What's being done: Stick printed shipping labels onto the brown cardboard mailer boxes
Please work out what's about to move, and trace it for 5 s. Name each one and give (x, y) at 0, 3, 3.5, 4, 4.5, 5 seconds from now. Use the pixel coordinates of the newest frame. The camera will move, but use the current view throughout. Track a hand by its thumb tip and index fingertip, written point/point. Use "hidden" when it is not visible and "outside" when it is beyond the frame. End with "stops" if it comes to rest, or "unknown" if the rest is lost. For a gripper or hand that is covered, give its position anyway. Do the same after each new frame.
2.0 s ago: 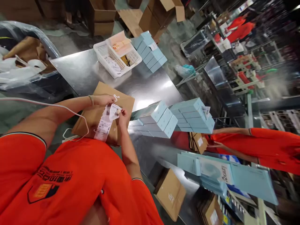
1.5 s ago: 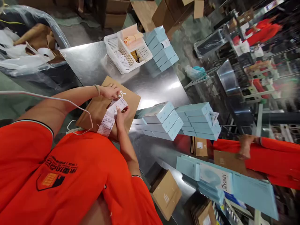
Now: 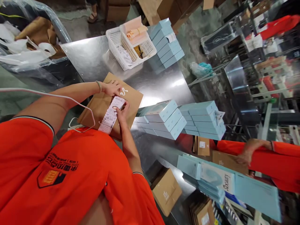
left hand: (116, 96)/(119, 98) (118, 105)/(120, 106) (117, 105)/(121, 105) (116, 106)/(122, 104) (113, 107)/(122, 102) (107, 112)/(121, 103)
right hand: (115, 106)/(122, 101) (115, 107)/(121, 102) (112, 109)/(122, 101) (128, 106)/(132, 101) (119, 121)/(113, 116) (114, 113)/(110, 111)

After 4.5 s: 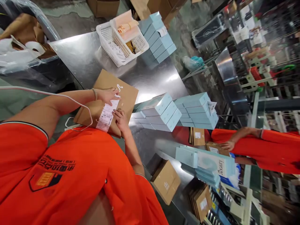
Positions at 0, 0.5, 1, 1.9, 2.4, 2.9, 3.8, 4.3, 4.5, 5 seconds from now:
strip of printed shipping labels: (107, 114) (107, 115) (107, 112) (108, 112) (108, 114) (108, 115) (112, 121) (97, 125) (90, 132) (80, 134)
left hand: (109, 105)/(118, 100) (104, 110)/(117, 100) (109, 103)/(118, 88) (105, 117)/(106, 107) (104, 117)/(105, 108) (105, 121)/(105, 111) (116, 127)/(116, 116) (106, 142)/(102, 131) (100, 145)/(95, 137) (96, 147)/(88, 136)
right hand: (117, 119)/(111, 114) (111, 111)/(107, 109) (107, 105)/(113, 97) (119, 97)/(122, 91) (108, 131)/(111, 131) (105, 124)/(110, 121) (116, 122)/(119, 117) (104, 135)/(104, 131) (98, 140)/(97, 137) (92, 141)/(93, 136)

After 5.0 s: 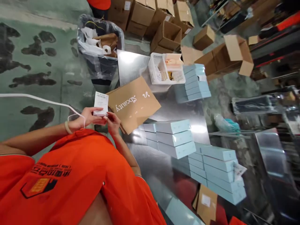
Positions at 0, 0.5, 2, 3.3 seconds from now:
left hand: (106, 119)/(104, 111) (103, 121)/(106, 103) (98, 120)/(109, 111) (102, 119)/(108, 110)
right hand: (103, 117)/(106, 114) (104, 118)/(109, 115) (102, 120)/(110, 120) (106, 117)/(114, 117)

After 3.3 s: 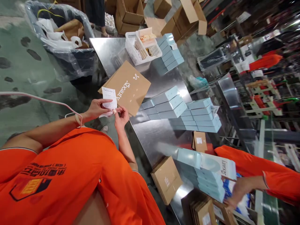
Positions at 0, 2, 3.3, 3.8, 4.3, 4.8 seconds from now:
strip of printed shipping labels: (109, 101) (108, 107) (118, 111) (118, 108) (118, 107) (106, 113)
right hand: (114, 109)/(119, 107) (121, 110)/(117, 111) (136, 101)/(136, 106) (137, 99)/(136, 104) (138, 95)/(139, 101) (146, 91)/(145, 98)

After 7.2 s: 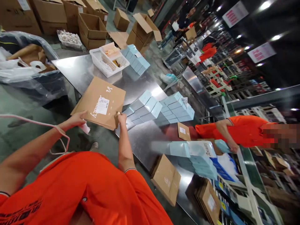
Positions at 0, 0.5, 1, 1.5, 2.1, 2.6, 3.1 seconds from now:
brown cardboard mailer box: (100, 103) (141, 87) (151, 105) stops
strip of printed shipping labels: (85, 128) (91, 124) (93, 112) (68, 116) (76, 142) (77, 135) (88, 137)
single printed shipping label: (102, 106) (141, 91) (149, 104) stops
left hand: (88, 122)/(89, 113) (87, 130)/(87, 127) (94, 120)/(94, 113) (71, 115)/(67, 110) (75, 136)/(72, 127) (78, 132)/(77, 126) (89, 130)/(87, 126)
right hand: (118, 113)/(117, 115) (151, 110)/(154, 110) (161, 115)/(165, 116) (77, 133)/(81, 129) (73, 130)/(78, 128) (84, 129)/(86, 127) (90, 128)/(91, 129)

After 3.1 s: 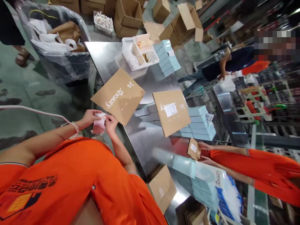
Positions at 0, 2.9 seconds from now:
right hand: (104, 116)/(104, 117) (96, 124)/(100, 120)

